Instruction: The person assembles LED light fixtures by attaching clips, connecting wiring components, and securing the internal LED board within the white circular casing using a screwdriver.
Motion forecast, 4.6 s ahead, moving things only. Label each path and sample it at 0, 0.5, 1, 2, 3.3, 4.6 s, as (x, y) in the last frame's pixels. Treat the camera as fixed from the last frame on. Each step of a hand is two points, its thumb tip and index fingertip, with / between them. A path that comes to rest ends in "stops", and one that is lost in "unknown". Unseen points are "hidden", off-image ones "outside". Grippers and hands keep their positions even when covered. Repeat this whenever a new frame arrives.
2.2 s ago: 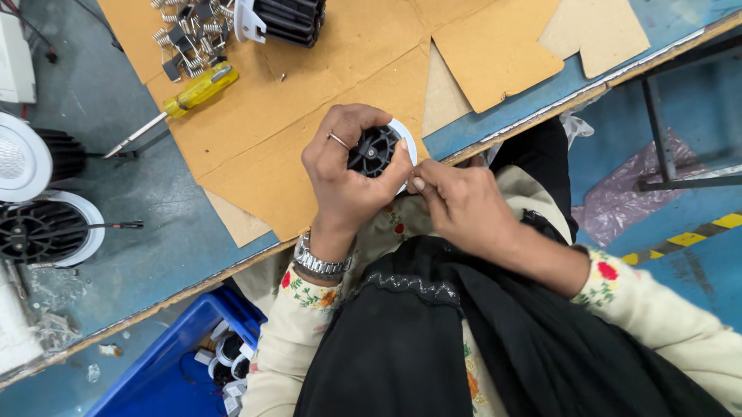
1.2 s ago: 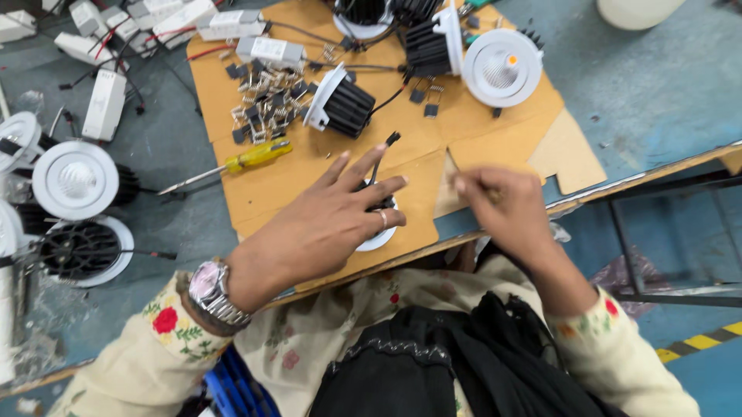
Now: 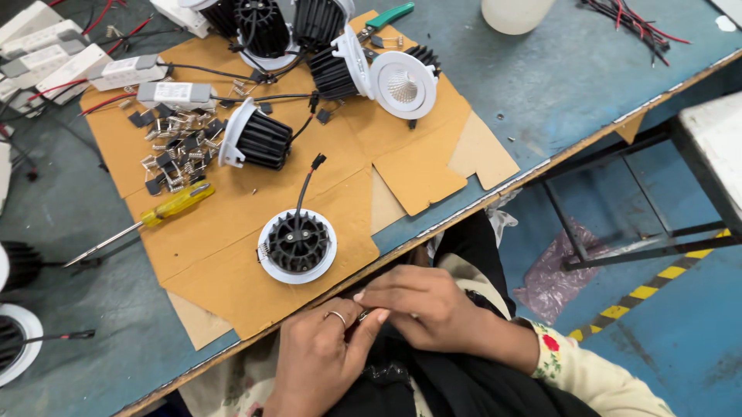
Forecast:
white downlight with black heat sink: (297, 244) (297, 244) (297, 244) (321, 249) (321, 249) (338, 265)
spring clip with black tab: (363, 314) (376, 308) (376, 287) (366, 272) (368, 276) (360, 265)
left hand: (380, 313)/(359, 317) (360, 293)/(361, 326) (356, 294)/(326, 301) (360, 281)/(350, 254) (362, 277)/(350, 254) (361, 273)/(351, 254)
right hand: (381, 305)/(368, 294) (381, 302)/(378, 300) (386, 300)/(377, 282) (378, 289)/(368, 291) (375, 291)/(376, 299) (374, 278)/(382, 273)

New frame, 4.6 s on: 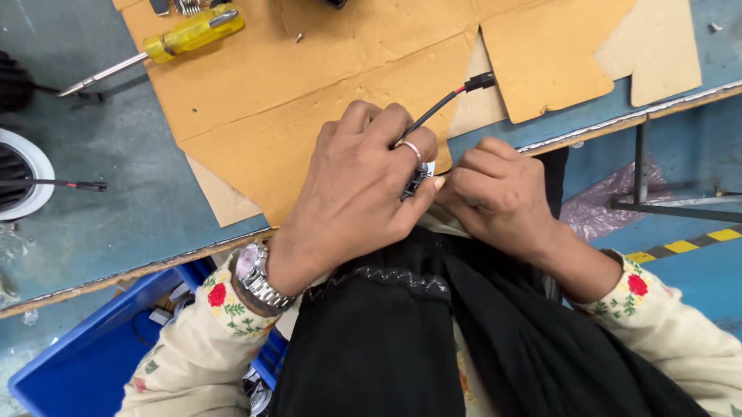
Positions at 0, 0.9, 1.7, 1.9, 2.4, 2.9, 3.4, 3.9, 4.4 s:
white downlight with black heat sink: (406, 168) (392, 156) (392, 158) (395, 159) (392, 159) (392, 152) (393, 152) (402, 150) (379, 171)
spring clip with black tab: (438, 176) (431, 166) (426, 170) (430, 176) (429, 181) (423, 184) (426, 173) (432, 178) hidden
left hand: (431, 185)/(426, 155) (418, 147)/(410, 130) (416, 147)/(412, 129) (419, 152)/(415, 134) (420, 144)/(411, 132) (422, 143)/(417, 127) (421, 138)/(414, 124) (427, 137)/(423, 123) (424, 205)/(411, 148)
right hand: (435, 189)/(451, 188) (441, 159)/(441, 156) (437, 165)/(443, 161) (439, 165)/(445, 157) (433, 175)/(438, 175) (441, 182)/(436, 176) (423, 177)/(422, 181) (433, 182)/(434, 176) (446, 189)/(457, 169)

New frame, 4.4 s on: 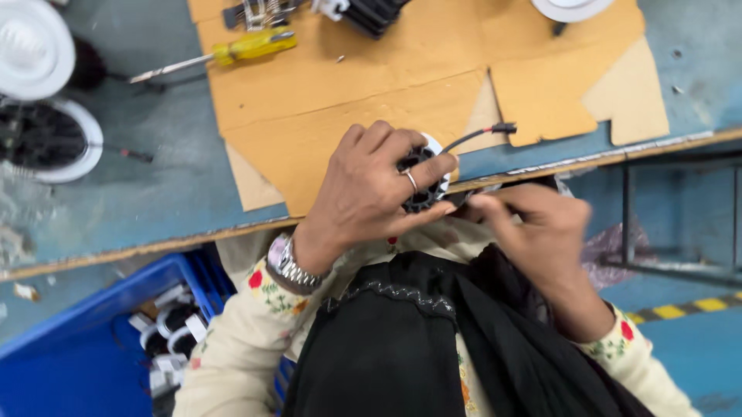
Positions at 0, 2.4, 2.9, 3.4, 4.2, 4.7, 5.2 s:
white downlight with black heat sink: (420, 174) outside hidden hidden outside stops
white downlight with black heat sink: (365, 12) (365, 12) (365, 12) (365, 12) (365, 12) (365, 12) outside
left hand: (454, 209)/(449, 157) outside (235, 162)/(206, 137) (251, 192)/(229, 163) (47, 106)/outside (60, 88)/(14, 28) outside
right hand: (470, 202)/(481, 187) (369, 132)/(361, 126) (371, 133)/(365, 126) (368, 131)/(364, 126) (372, 143)/(366, 135) (365, 128)/(362, 119) (404, 130)/(397, 122)

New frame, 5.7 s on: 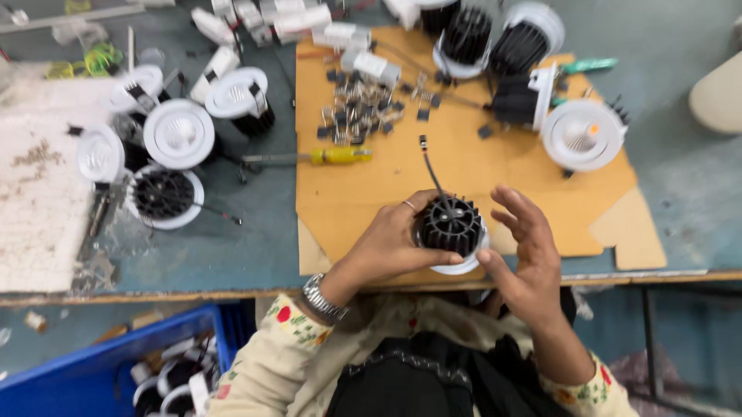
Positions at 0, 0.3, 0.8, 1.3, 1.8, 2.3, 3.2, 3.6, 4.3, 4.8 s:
white downlight with black heat sink: (450, 232) (446, 237) (442, 225) (444, 225) (455, 216) (453, 230) (453, 230) (453, 230) (467, 237) (499, 249)
spring clip with black tab: (487, 130) (487, 130) (487, 130) (487, 130) (501, 199) (522, 296) (485, 321) (473, 316) (482, 282) (488, 274)
left hand: (453, 263)/(446, 205) (419, 266)/(440, 201) (439, 258)/(415, 206) (439, 254)/(428, 167) (473, 238)/(454, 182) (457, 327)/(447, 296) (490, 334)/(475, 335) (470, 308)/(461, 323) (456, 244)/(494, 225) (495, 278)/(502, 236)
right hand: (477, 249)/(509, 194) (451, 269)/(467, 200) (456, 257)/(449, 176) (487, 192)/(479, 158) (502, 131)/(493, 118) (557, 305)/(556, 290) (493, 318)/(486, 306) (483, 313)/(480, 310) (489, 287)/(476, 277) (487, 283)/(476, 281)

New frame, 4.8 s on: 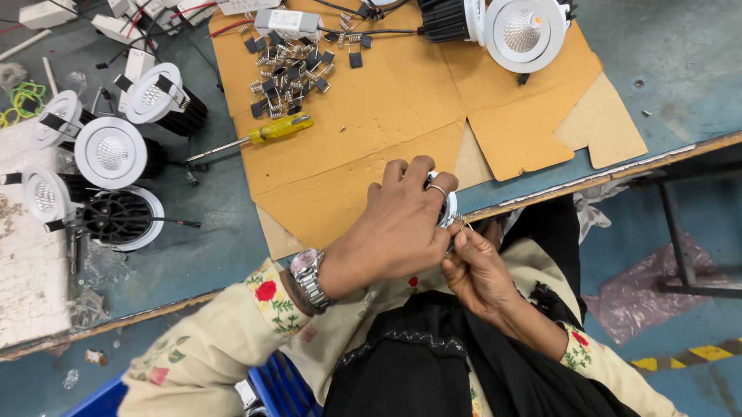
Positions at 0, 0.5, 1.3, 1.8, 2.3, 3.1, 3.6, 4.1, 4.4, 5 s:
white downlight with black heat sink: (436, 203) (444, 196) (440, 193) (442, 206) (437, 203) (428, 198) (427, 196) (441, 194) (438, 190) (441, 186)
spring clip with black tab: (459, 225) (457, 231) (452, 232) (454, 233) (457, 217) (450, 212) (458, 221) (470, 225) (464, 223) (462, 224)
left hand: (447, 232)/(448, 186) (460, 234)/(450, 187) (447, 226)/(451, 199) (449, 222)/(450, 198) (448, 226)/(444, 191) (445, 227)/(439, 195) (451, 210)/(426, 166) (464, 199)/(441, 161) (463, 198)/(437, 160) (463, 198)/(444, 160)
right hand: (461, 235)/(450, 235) (450, 243)/(439, 241) (448, 244)/(441, 242) (456, 236)/(464, 228) (465, 207)/(469, 212) (458, 209)/(464, 207) (462, 218)/(468, 226) (479, 224)/(480, 225) (464, 224)/(459, 233) (459, 226)/(453, 237)

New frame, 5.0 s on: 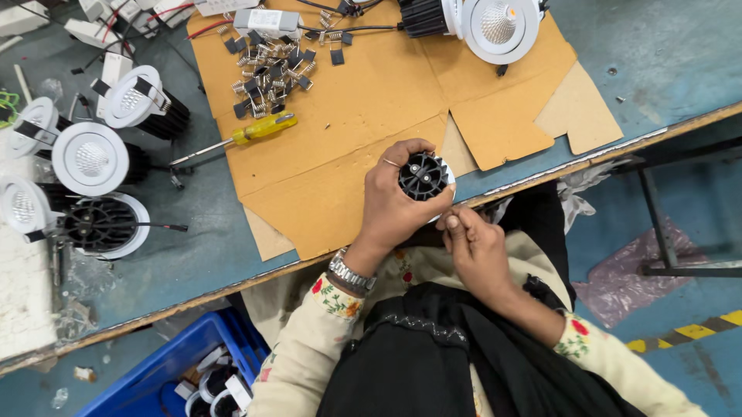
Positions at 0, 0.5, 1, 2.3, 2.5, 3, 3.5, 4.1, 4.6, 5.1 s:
white downlight with black heat sink: (425, 178) (381, 172) (377, 165) (369, 142) stops
spring clip with black tab: (448, 215) (398, 209) hidden hidden hidden hidden hidden hidden hidden hidden
spring clip with black tab: (336, 54) (336, 54) (336, 54) (439, 243) (442, 236) (445, 249) (435, 252) hidden hidden hidden
left hand: (447, 189)/(427, 154) (394, 204)/(382, 138) (382, 191)/(394, 185) (452, 255)/(433, 266) (455, 250)/(435, 258) (439, 235)/(431, 259) (434, 234)/(425, 254) (433, 239)/(421, 260) (425, 242)/(415, 259) (427, 246)/(418, 266)
right hand: (445, 218)/(440, 229) (470, 203)/(477, 204) (341, 69)/(314, 46) (449, 247)/(436, 226) (456, 239)/(439, 220) (447, 270)/(450, 249) (443, 257)/(440, 246) (431, 269)/(435, 251) (427, 276)/(427, 257) (429, 275)/(430, 260)

